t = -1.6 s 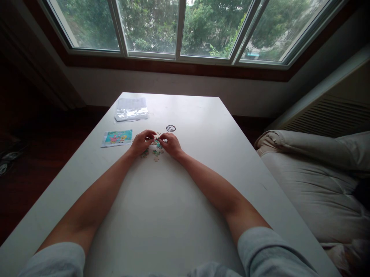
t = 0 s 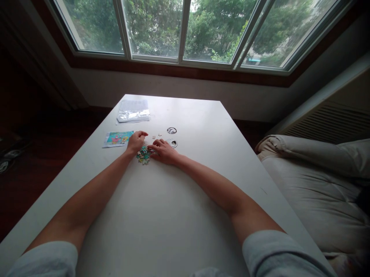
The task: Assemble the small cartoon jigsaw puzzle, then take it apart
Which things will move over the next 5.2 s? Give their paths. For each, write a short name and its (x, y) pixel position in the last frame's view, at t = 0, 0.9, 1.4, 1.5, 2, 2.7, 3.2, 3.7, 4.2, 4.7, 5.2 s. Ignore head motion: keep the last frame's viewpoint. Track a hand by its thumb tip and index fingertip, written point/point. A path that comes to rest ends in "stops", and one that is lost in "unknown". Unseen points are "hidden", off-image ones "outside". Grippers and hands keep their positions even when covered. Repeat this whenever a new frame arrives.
small colorful jigsaw puzzle pieces: (145, 154) (151, 149) (158, 150) (158, 150) (155, 152) (152, 152) stops
left hand: (144, 137)/(148, 135) (150, 151)/(152, 145) (151, 142)/(152, 143) (151, 140)/(152, 141) (151, 132)/(152, 135) (150, 132)/(152, 128) (151, 133)/(151, 132) (151, 135)/(153, 134) (152, 136)/(153, 136) (150, 137)/(151, 139) (152, 138)/(152, 139)
right hand: (151, 156)/(148, 148) (154, 144)/(153, 146) (167, 136)/(165, 139) (167, 139)/(167, 141) (161, 148)/(159, 149) (159, 148)/(156, 146) stops

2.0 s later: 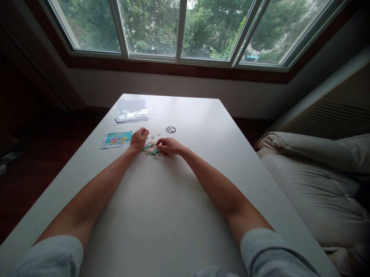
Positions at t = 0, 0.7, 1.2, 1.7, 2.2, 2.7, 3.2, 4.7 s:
left hand: (148, 131)/(149, 134) (147, 132)/(148, 128) (148, 133)/(148, 131) (148, 134)/(150, 133) (149, 135)/(150, 135) (147, 136)/(148, 138) (149, 137)/(149, 139) (146, 139)/(148, 137)
right hand: (158, 147)/(157, 148) (156, 147)/(153, 145) (154, 149)/(150, 146) (154, 150)/(153, 147) (154, 149)/(152, 146) (154, 149)/(153, 146) (154, 148)/(153, 146) (159, 138)/(157, 130)

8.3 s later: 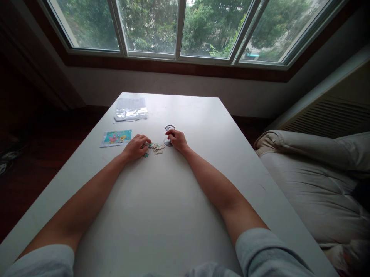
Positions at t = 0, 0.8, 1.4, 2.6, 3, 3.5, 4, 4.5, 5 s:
left hand: (147, 146)/(152, 144) (146, 142)/(150, 141) (144, 141)/(150, 141) (159, 156)/(163, 145) (158, 146)/(159, 144) (155, 138)/(155, 140) (147, 132)/(149, 133) (140, 135)/(145, 132) (136, 130)/(142, 133)
right hand: (171, 136)/(166, 135) (170, 136)/(166, 136) (170, 137)/(165, 136) (168, 136)/(163, 135) (168, 136)/(164, 135) (168, 137)/(163, 135) (167, 137)/(163, 136) (159, 144)/(155, 143) (160, 144)/(158, 145)

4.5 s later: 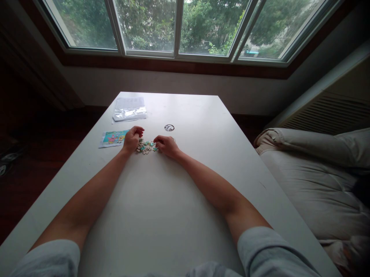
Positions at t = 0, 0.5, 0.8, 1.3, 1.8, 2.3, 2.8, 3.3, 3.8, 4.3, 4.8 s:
small colorful jigsaw puzzle pieces: (147, 147) (146, 146) (146, 145) (146, 145) (145, 145) (152, 144) (153, 143) stops
left hand: (139, 135)/(144, 131) (135, 130)/(141, 133) (137, 128)/(145, 131) (127, 127)/(134, 128) (141, 134)/(144, 134) (161, 149)/(156, 137) (160, 145)/(161, 138) (160, 142)/(163, 137) (158, 137)/(161, 134) (157, 140)/(157, 135) (159, 141)/(159, 133)
right hand: (159, 143)/(154, 143) (159, 143)/(157, 144) (155, 150)/(152, 143) (153, 149)/(155, 136) (150, 149)/(151, 136) (165, 131)/(163, 131) (166, 130)/(163, 131) stops

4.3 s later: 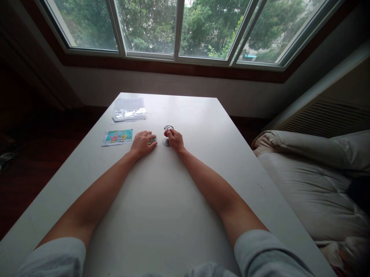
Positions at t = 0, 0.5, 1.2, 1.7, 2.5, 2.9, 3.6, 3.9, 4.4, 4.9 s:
left hand: (156, 142)/(156, 136) (158, 142)/(158, 135) (159, 143)/(160, 136) (158, 139)/(160, 135) (161, 145)/(163, 140) (159, 144)/(162, 139) (168, 159)/(167, 148) (168, 165)/(166, 148) (169, 165)/(166, 148) unknown
right hand: (168, 130)/(164, 135) (168, 130)/(164, 135) (167, 131)/(164, 135) (167, 131)/(164, 135) (170, 131)/(168, 135) (172, 161)/(169, 153) unknown

